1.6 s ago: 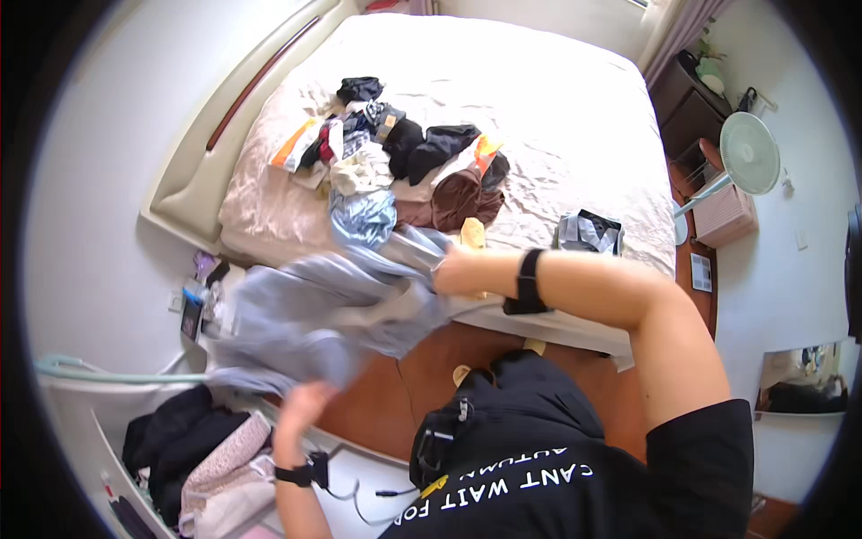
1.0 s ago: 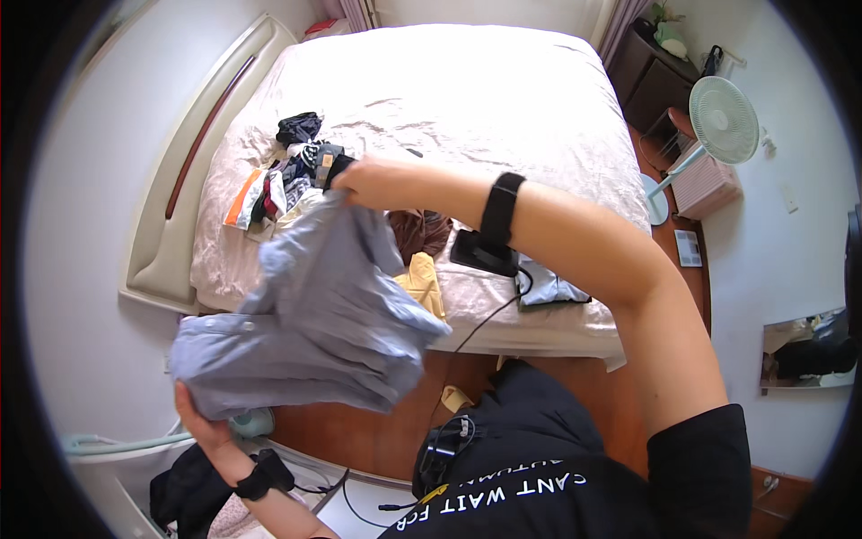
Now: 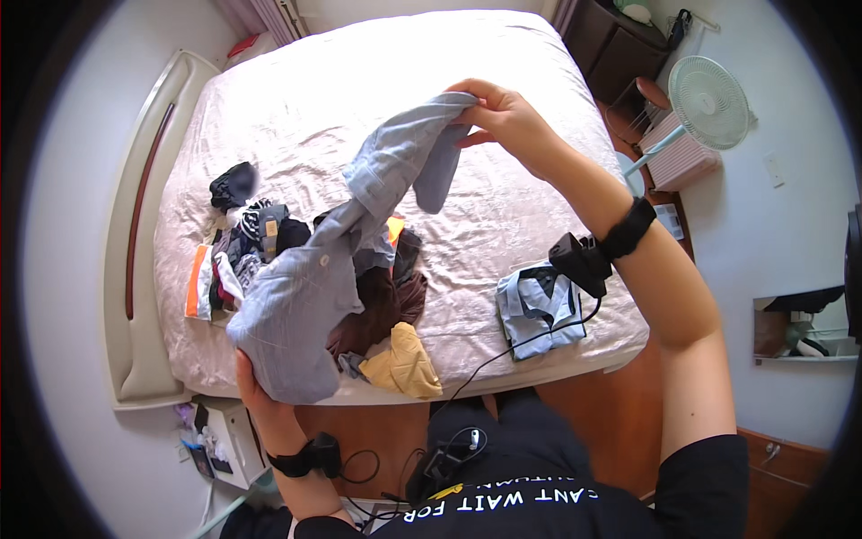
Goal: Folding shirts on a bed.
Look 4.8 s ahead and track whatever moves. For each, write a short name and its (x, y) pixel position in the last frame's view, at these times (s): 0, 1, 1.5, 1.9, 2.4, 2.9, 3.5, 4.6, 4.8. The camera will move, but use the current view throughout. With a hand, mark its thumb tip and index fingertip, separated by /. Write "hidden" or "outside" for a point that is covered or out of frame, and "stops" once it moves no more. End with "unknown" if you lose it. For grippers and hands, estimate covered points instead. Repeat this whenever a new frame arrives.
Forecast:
light blue polo shirt with white collar: (327, 256) (510, 174) (528, 184) (528, 183) (526, 204) (518, 212) (535, 219) (518, 215) (511, 214)
left hand: (233, 356)/(255, 320) (599, 223)/(595, 214) (475, 201)/(462, 195) (395, 204)/(391, 205) (407, 249)/(409, 249) (401, 255)/(401, 256) (407, 276)/(405, 279) (441, 147)/(447, 139) (428, 128)/(427, 127)
right hand: (453, 109)/(435, 101) (596, 144)/(605, 137) (597, 242)/(609, 234) (615, 227)/(614, 231) (614, 225)/(625, 216) (611, 245)/(612, 256) (624, 290)/(623, 292) (582, 147)/(588, 137) (583, 137)/(588, 131)

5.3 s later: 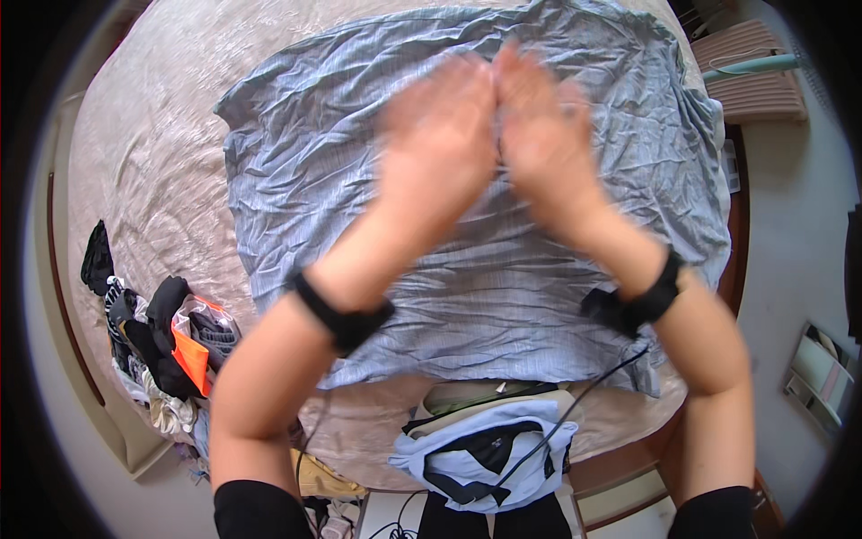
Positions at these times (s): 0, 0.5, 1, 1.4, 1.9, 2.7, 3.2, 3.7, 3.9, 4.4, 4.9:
light blue polo shirt with white collar: (478, 222) (494, 208) (500, 220) (507, 220) (518, 232) (535, 252) (520, 180) (547, 189) (529, 175) (503, 179) (529, 202)
left hand: (444, 107)/(452, 76) (327, 88)/(317, 52) (333, 185)/(299, 144) (290, 295)/(258, 265) (346, 369)/(326, 336) (296, 385)/(302, 380) (241, 265)/(248, 261) (235, 265)/(242, 258) (250, 277)/(251, 272) (250, 109)/(268, 70) (211, 158)/(210, 148)
right hand: (531, 108)/(530, 62) (659, 158)/(676, 121) (583, 158)/(600, 111) (659, 243)/(680, 207) (668, 317)/(693, 297) (701, 348)/(699, 339) (722, 211)/(708, 201) (703, 216)/(702, 208) (685, 230)/(690, 218) (646, 46)/(654, 43) (724, 156)/(718, 137)

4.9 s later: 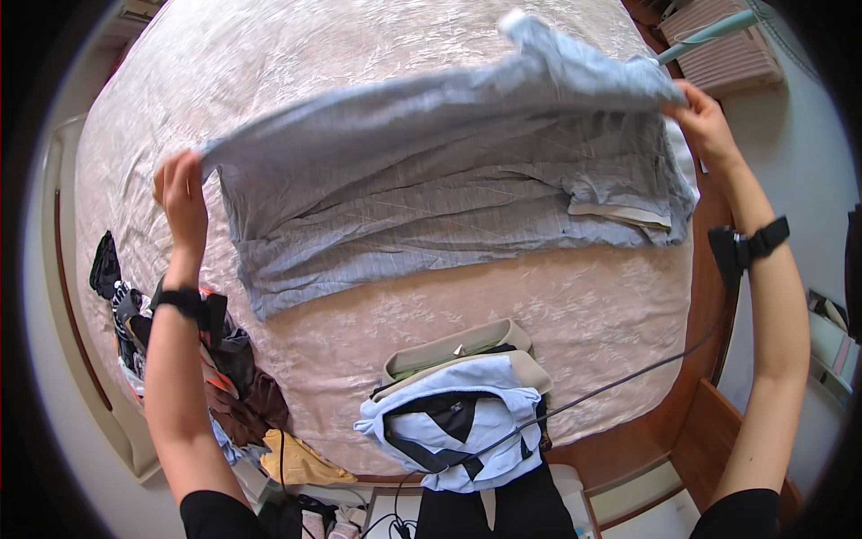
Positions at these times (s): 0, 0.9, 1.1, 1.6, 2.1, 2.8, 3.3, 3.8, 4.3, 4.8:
light blue polo shirt with white collar: (451, 168) (428, 185) (444, 189) (466, 182) (453, 191) (439, 190) (412, 192) (392, 195) (404, 202) (420, 201)
left hand: (200, 164)/(199, 156) (550, 135)/(507, 98) (543, 144)/(524, 122) (602, 161)/(585, 115) (566, 169)/(566, 129) (248, 163)/(232, 170) (237, 147)/(218, 143) (308, 186)/(281, 161) (236, 216)/(260, 225) (293, 194)/(282, 172)
right hand: (663, 105)/(655, 89) (611, 126)/(622, 132) (620, 155)/(629, 164) (641, 75)/(652, 91) (585, 155)/(590, 112) (567, 170)/(556, 131) (577, 164)/(563, 126) (377, 190)/(367, 148) (302, 207)/(303, 162) (287, 161)/(276, 161)

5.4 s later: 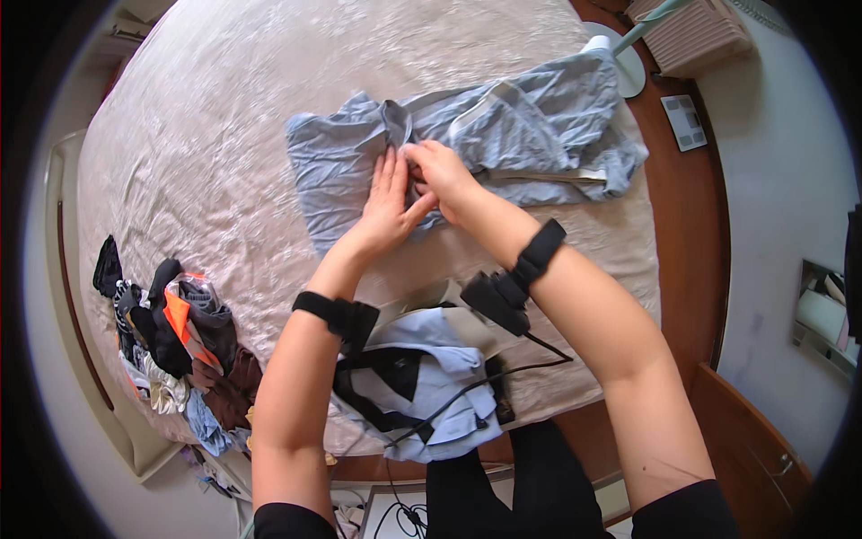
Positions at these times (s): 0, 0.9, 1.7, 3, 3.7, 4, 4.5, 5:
light blue polo shirt with white collar: (458, 146) (430, 155) (387, 171) (414, 392) (418, 383) (412, 406) (411, 407) (422, 401)
left hand: (428, 186)/(401, 144) (533, 201)/(521, 159) (355, 199)/(354, 200) (406, 420)/(375, 398) (378, 290)/(382, 292) (376, 280)/(385, 259) (425, 321)/(418, 309) (437, 313)/(440, 296)
right hand: (405, 138)/(402, 149) (497, 79)/(500, 87) (416, 107)/(426, 110) (460, 439)/(496, 392) (483, 425)/(497, 421) (457, 432)/(483, 413) (453, 378)/(453, 377) (528, 381)/(507, 361)

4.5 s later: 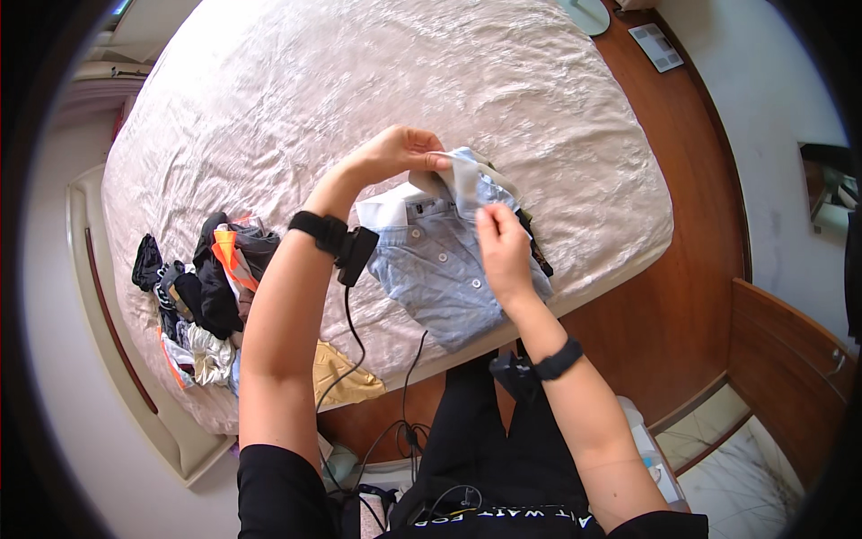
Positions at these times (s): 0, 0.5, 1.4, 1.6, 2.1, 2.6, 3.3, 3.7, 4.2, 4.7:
left hand: (445, 165)/(438, 165) (453, 161)/(456, 163) (459, 163)/(460, 150) (429, 151)/(428, 149) (432, 279)/(384, 256) (385, 271)/(389, 266) (445, 290)/(418, 285) (461, 256)/(455, 253) (537, 260)/(516, 257) (533, 302)/(529, 303)
right hand: (478, 212)/(479, 218) (545, 207)/(522, 194) (482, 226)/(480, 232) (452, 234)/(458, 211) (512, 248)/(520, 224) (504, 270)/(516, 259) (532, 239)/(528, 216) (475, 179)/(461, 161) (501, 199)/(500, 186) (448, 207)/(454, 195)

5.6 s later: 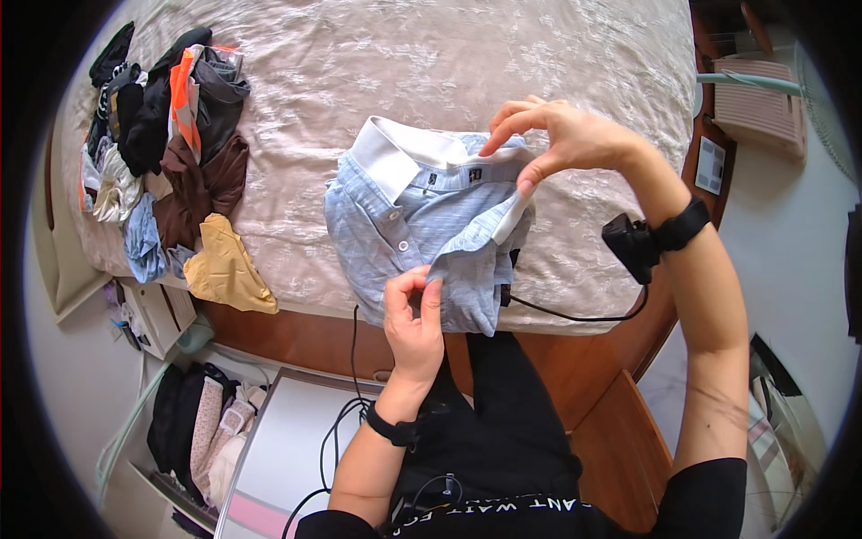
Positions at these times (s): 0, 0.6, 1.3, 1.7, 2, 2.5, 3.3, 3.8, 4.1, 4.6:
light blue polo shirt with white collar: (426, 226) (431, 234) (453, 234) (441, 229) (436, 230) (440, 231) (444, 235) (434, 231) stops
left hand: (435, 280)/(425, 282) (497, 304)/(501, 307) (416, 180)/(401, 175) (332, 163)/(333, 174) (359, 171)/(345, 176) (335, 185)/(338, 157) (336, 251)/(362, 215) (348, 218)/(360, 213) (340, 243)/(355, 233) (336, 212)/(348, 204)
right hand: (521, 200)/(493, 161) (537, 225)/(534, 207) (505, 171)/(521, 150) (520, 166)/(521, 149) (524, 164)/(526, 153) (562, 168)/(551, 166) (518, 190)/(551, 161) (455, 255)/(501, 208) unknown

